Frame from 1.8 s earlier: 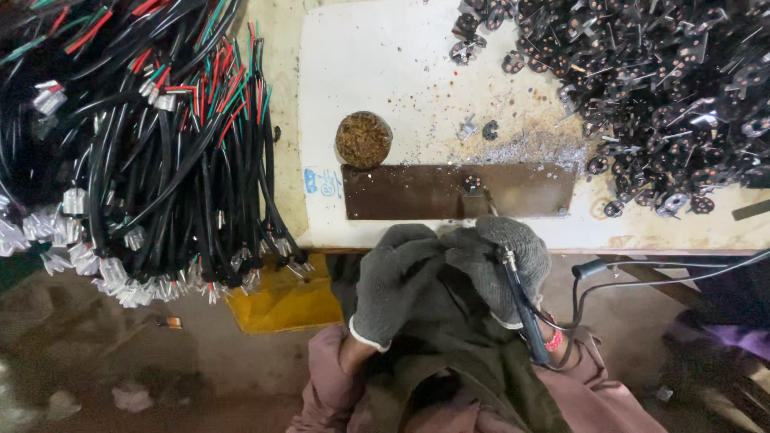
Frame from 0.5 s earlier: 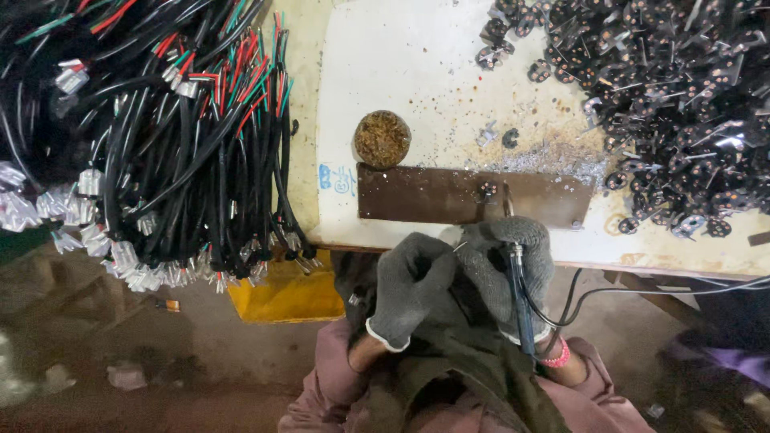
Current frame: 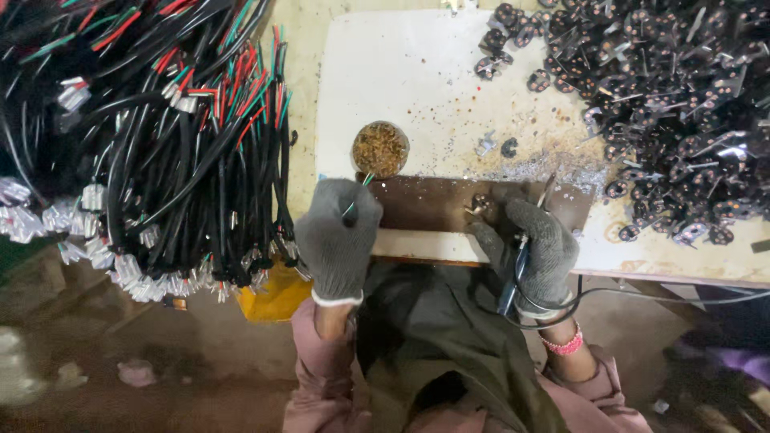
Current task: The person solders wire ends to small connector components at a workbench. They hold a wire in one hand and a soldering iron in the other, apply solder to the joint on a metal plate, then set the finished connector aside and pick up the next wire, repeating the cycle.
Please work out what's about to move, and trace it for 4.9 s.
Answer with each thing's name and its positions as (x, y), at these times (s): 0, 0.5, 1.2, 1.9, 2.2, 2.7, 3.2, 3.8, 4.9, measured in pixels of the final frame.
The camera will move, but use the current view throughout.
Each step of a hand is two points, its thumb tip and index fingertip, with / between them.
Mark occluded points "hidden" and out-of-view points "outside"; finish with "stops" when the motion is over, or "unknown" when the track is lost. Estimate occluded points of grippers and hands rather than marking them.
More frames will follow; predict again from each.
soldering iron with blue handle: (523, 250) (523, 266) (507, 288) (514, 284) (514, 288) (515, 288) (515, 287) (587, 292) (477, 298)
black cable with red and green wire ends: (349, 210) (447, 222) (451, 223) (450, 225) (452, 226) (452, 227) (451, 227) (442, 231) (435, 228)
small round black connector: (479, 204) (462, 206) (461, 206) (461, 208) (462, 208) (461, 207) (460, 206) (454, 216) (450, 212)
left hand: (368, 191)/(359, 193) (450, 228)/(443, 222) (457, 225)/(449, 220) (458, 230)/(453, 218) (459, 231)/(456, 213) (458, 232)/(456, 220) (457, 228)/(454, 221) (450, 233)/(447, 224) (447, 220)/(435, 221)
right hand: (480, 228)/(514, 215) (486, 243)/(498, 219) (481, 265)/(485, 252) (485, 260)/(490, 251) (484, 260)/(489, 251) (485, 264)/(489, 252) (481, 268)/(489, 253) (545, 254)/(556, 240) (456, 285)/(453, 262)

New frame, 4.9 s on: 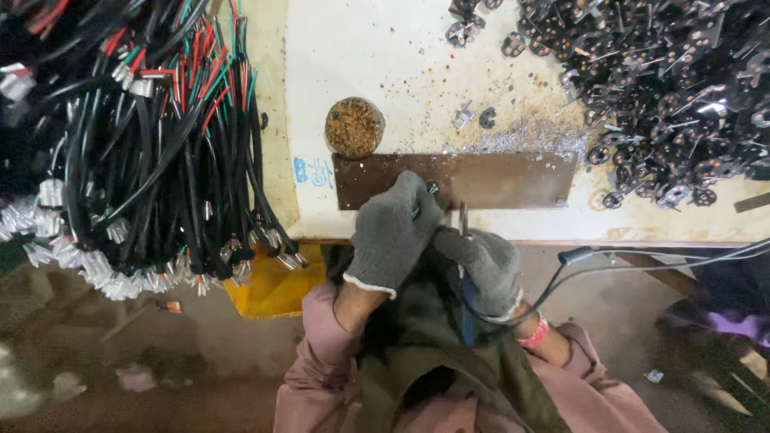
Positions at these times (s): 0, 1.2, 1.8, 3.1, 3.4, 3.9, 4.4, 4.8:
soldering iron with blue handle: (467, 277) (509, 226) (520, 232) (489, 239) (486, 239) (486, 235) (506, 238) (504, 263)
black cable with red and green wire ends: (420, 208) (431, 205) (445, 217) (414, 221) (439, 218) (436, 205) stops
small round black connector: (431, 189) (429, 185) (447, 196) (416, 201) (444, 194) stops
left hand: (431, 199)/(419, 201) (433, 213)/(430, 204) (442, 226)/(441, 220) (417, 231)/(417, 222) (432, 224)/(432, 210) (427, 210)/(427, 199) (432, 204)/(428, 197) (435, 207)/(430, 199)
right hand: (445, 265)/(440, 241) (473, 205)/(492, 180) (466, 222)/(503, 183) (446, 221)/(469, 202) (451, 218)/(458, 197) (467, 207)/(463, 183) (474, 226)/(485, 195) (478, 248)/(483, 223)

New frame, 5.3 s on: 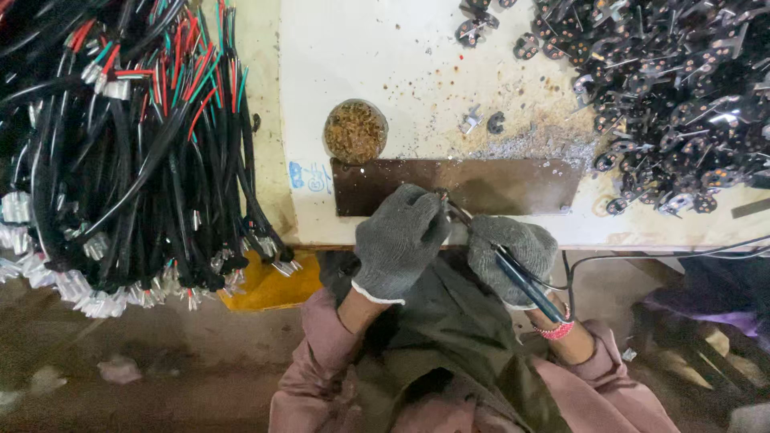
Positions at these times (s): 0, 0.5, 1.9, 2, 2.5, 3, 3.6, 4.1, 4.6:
soldering iron with blue handle: (507, 261) (504, 263) (540, 229) (562, 177) (508, 248) (522, 233) (517, 233) (525, 244) (544, 230)
black cable with red and green wire ends: (437, 207) (437, 207) (432, 203) (432, 203) (436, 206) (447, 209) (428, 205) (410, 234) hidden
small round black connector: (440, 196) (442, 197) (438, 195) (437, 194) (441, 197) (454, 200) (433, 196) (454, 209) hidden
small round black connector: hidden hidden hidden hidden hidden (503, 175) (486, 183) stops
left hand: (442, 216)/(436, 206) (441, 209)/(438, 202) (436, 211)/(434, 202) (432, 211)/(432, 202) (437, 210)/(435, 204) (446, 215)/(445, 204) (424, 207)/(423, 204) (400, 240)/(404, 211) (246, 170)/(190, 142)
right hand: (475, 245)/(482, 225) (470, 248)/(477, 232) (508, 197)/(521, 191) (518, 146)/(536, 133) (496, 231)/(491, 198) (503, 204)/(516, 198) (475, 213)/(513, 189) (491, 210)/(519, 199) (518, 197)/(539, 184)

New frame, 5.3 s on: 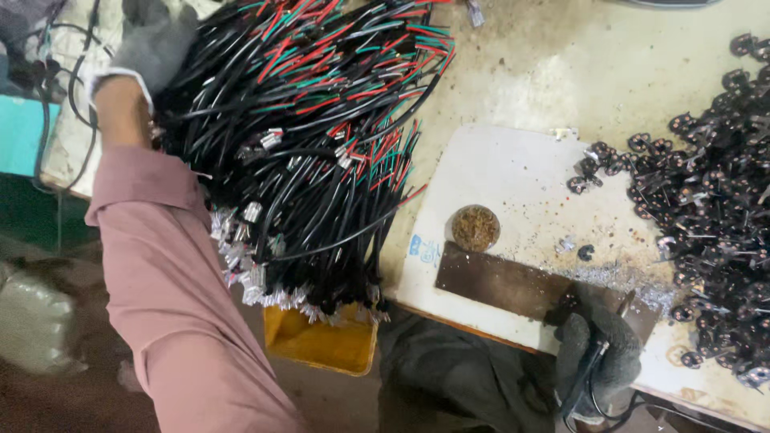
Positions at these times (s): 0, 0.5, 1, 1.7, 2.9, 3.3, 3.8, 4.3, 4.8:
soldering iron with blue handle: (598, 355) (589, 353) (597, 347) (559, 404) (577, 404) (576, 399) (581, 383) (592, 382) (604, 357)
black cable with red and green wire ends: hidden hidden hidden (503, 391) (501, 345) (499, 343) (507, 351) (487, 339) (447, 323)
left hand: (159, 67)/(133, 59) (169, 100)/(151, 97) (260, 114)/(247, 92) (469, 341)/(481, 324) (489, 354)/(495, 341) (493, 352)/(499, 337) (502, 358)/(505, 343) (499, 331)/(495, 321) (471, 311)/(466, 305)
right hand: (573, 320)/(593, 309) (569, 318)/(588, 314) (576, 310)/(596, 304) (541, 358)/(551, 345) (512, 355)/(544, 342) (519, 372)/(549, 347) (524, 357)/(558, 337) (548, 342)/(581, 335) (563, 323)/(590, 311)

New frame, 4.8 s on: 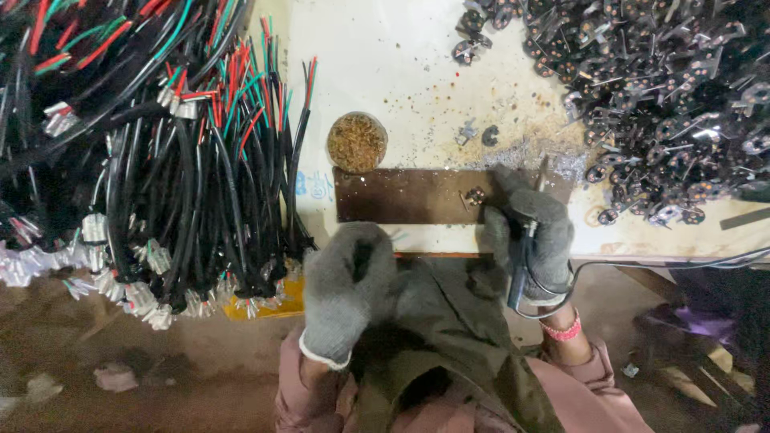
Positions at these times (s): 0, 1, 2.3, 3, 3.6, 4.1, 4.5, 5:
soldering iron with blue handle: (528, 238) (505, 277) (499, 283) (577, 280) (473, 233) (473, 290) (497, 259) (492, 261)
small round black connector: (474, 197) (453, 203) (452, 202) (445, 207) (441, 207) (437, 206) (436, 207) (433, 213)
black cable with red and green wire ends: (366, 255) (439, 218) (440, 220) (434, 218) (426, 221) (426, 218) (433, 223) (433, 228)
left hand: (387, 234)/(382, 229) (443, 222)/(440, 206) (445, 236)/(447, 208) (440, 220)/(440, 212) (435, 236)/(431, 205) (429, 208)/(423, 209) (428, 244)/(428, 221) (431, 245)/(435, 231)
right hand: (486, 215)/(509, 196) (477, 260)/(482, 244) (476, 261)/(478, 263) (539, 269)/(533, 235) (459, 217)/(468, 201) (447, 261)/(451, 249) (454, 240)/(481, 216) (468, 249)/(472, 232)

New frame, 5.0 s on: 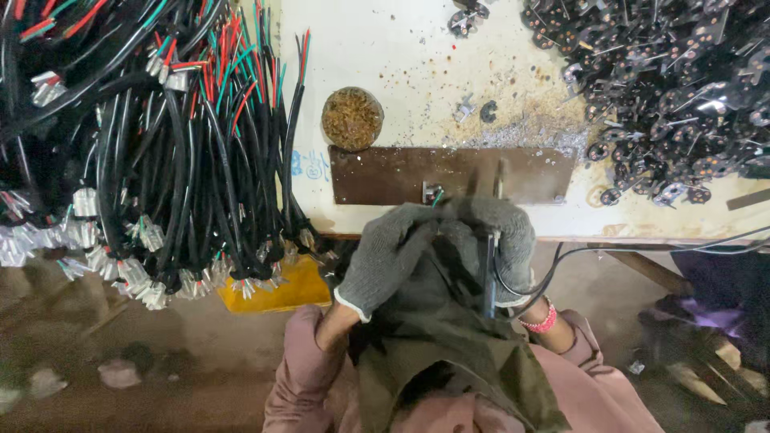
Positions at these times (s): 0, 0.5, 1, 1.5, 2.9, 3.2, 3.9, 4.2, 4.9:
soldering iron with blue handle: (493, 245) (514, 239) (522, 242) (503, 243) (493, 228) (515, 265) (494, 269) (494, 268) (498, 263)
small round black connector: (432, 192) (430, 195) (395, 177) (408, 190) (447, 185) (445, 190) (444, 190) (443, 188) (446, 195)
black cable with red and green wire ends: (433, 212) (438, 223) (404, 207) (411, 213) (440, 197) (438, 198) (436, 203) stops
left hand: (431, 228)/(434, 214) (434, 235)/(436, 227) (406, 211)/(401, 203) (405, 216)/(404, 208) (436, 204)/(432, 197) (436, 203)/(433, 195) (441, 205)/(437, 199) (443, 203)/(436, 196) (443, 210)/(438, 200)
right hand: (468, 235)/(473, 216) (457, 225)/(481, 207) (476, 206)/(502, 195) (460, 206)/(482, 200) (455, 209)/(467, 176) (488, 246)/(489, 225) (465, 251)/(469, 236) (466, 255)/(467, 236) (470, 234)/(473, 237)

